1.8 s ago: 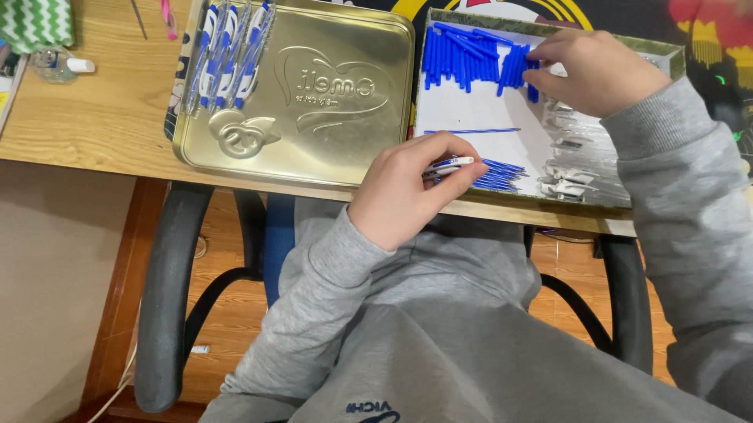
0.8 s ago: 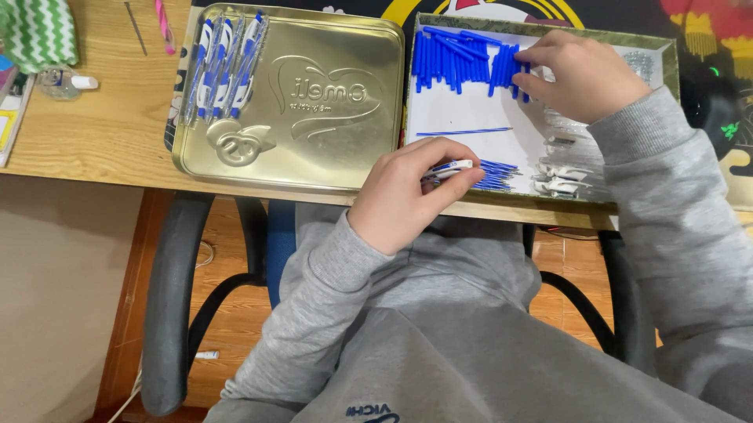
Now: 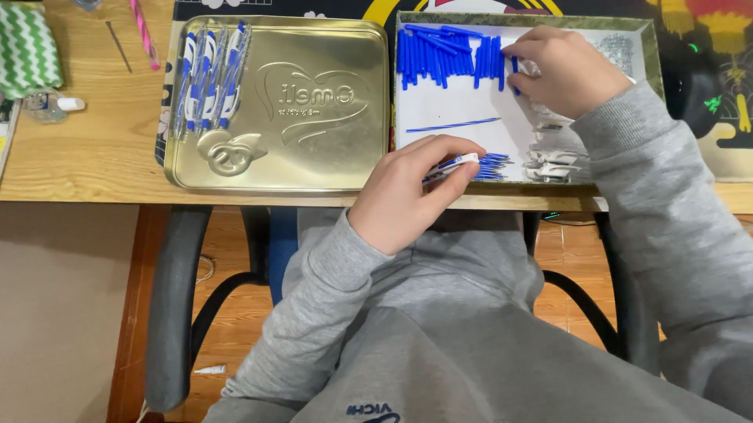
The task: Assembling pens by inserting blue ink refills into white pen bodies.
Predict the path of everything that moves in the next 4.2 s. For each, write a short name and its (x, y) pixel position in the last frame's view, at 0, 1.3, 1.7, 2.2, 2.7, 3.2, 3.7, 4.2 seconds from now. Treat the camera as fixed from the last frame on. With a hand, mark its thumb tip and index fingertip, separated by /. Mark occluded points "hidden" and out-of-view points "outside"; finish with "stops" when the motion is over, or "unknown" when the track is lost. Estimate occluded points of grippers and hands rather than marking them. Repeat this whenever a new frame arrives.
white and clear pen with blue refill: (452, 166) (436, 160) (422, 149) (446, 158) (440, 158) (454, 160) (460, 170) (494, 143)
blue plastic plunger tube: (515, 74) (542, 15) (473, 143) (497, 148) (485, 135) (477, 147) (491, 138) (507, 128)
left hand: (473, 165)/(482, 156) (462, 153)/(475, 135) (450, 135)/(450, 144) (467, 156)/(470, 149) (464, 151)/(464, 143) (477, 156)/(474, 138) (487, 174)/(486, 154) (497, 157)/(501, 124)
right hand: (510, 77)/(504, 51) (539, 39)/(541, 41) (479, 159)/(463, 144) (494, 159)/(487, 145) (508, 128)/(500, 118) (487, 147)/(485, 143) (484, 153)/(478, 141) (567, 91)/(543, 63)

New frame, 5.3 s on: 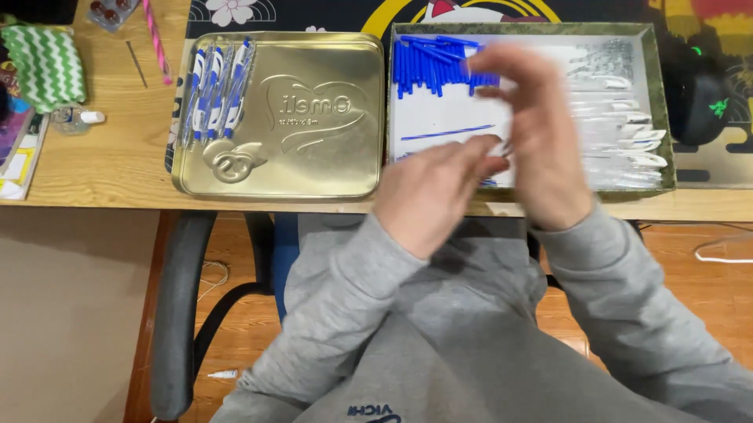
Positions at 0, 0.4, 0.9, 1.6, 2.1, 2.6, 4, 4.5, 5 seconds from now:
white and clear pen with blue refill: (332, 99) (297, 86) (268, 105) (248, 96) (244, 95) (237, 119) stops
empty clear pen body with white clip: hidden hidden (582, 71) (577, 97) (578, 92) (451, 77) (453, 114) (457, 129) (451, 124)
left hand: (476, 164)/(474, 155) (305, 103)/(300, 78) (268, 118)/(264, 98) (249, 106)/(252, 106) (251, 101)/(250, 104) (448, 122)/(438, 78) (441, 150)/(459, 124) (442, 161)/(460, 133) (442, 155)/(459, 135)
right hand: (534, 113)/(502, 52) (525, 77)/(511, 44) (577, 55)/(568, 38) (571, 110)/(570, 91) (574, 97)/(571, 91) (468, 63)/(476, 46) (578, 60)/(574, 70) (581, 60)/(583, 77) (582, 63)/(581, 70)

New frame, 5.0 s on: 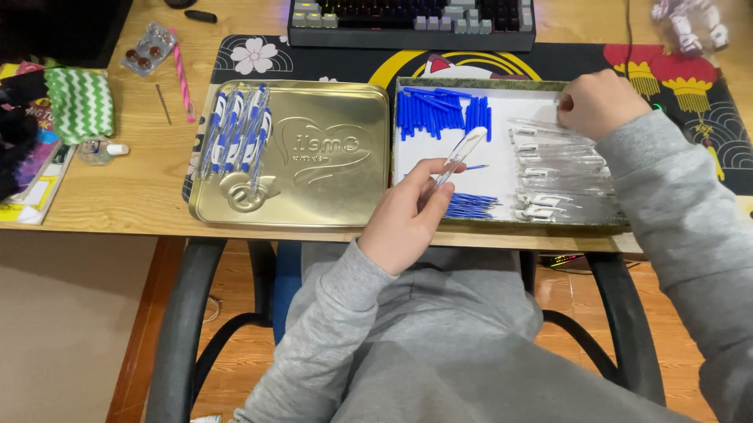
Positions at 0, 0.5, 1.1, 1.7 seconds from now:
empty clear pen body with white clip: (456, 160) (461, 175) (442, 173) (439, 173)
left hand: (449, 186)/(463, 170) (456, 193)/(459, 176) (445, 188)/(445, 176) (439, 185)/(445, 166)
right hand: (566, 112)/(566, 118) (562, 94)/(562, 88) (469, 153)/(464, 150) (460, 169)/(466, 161)

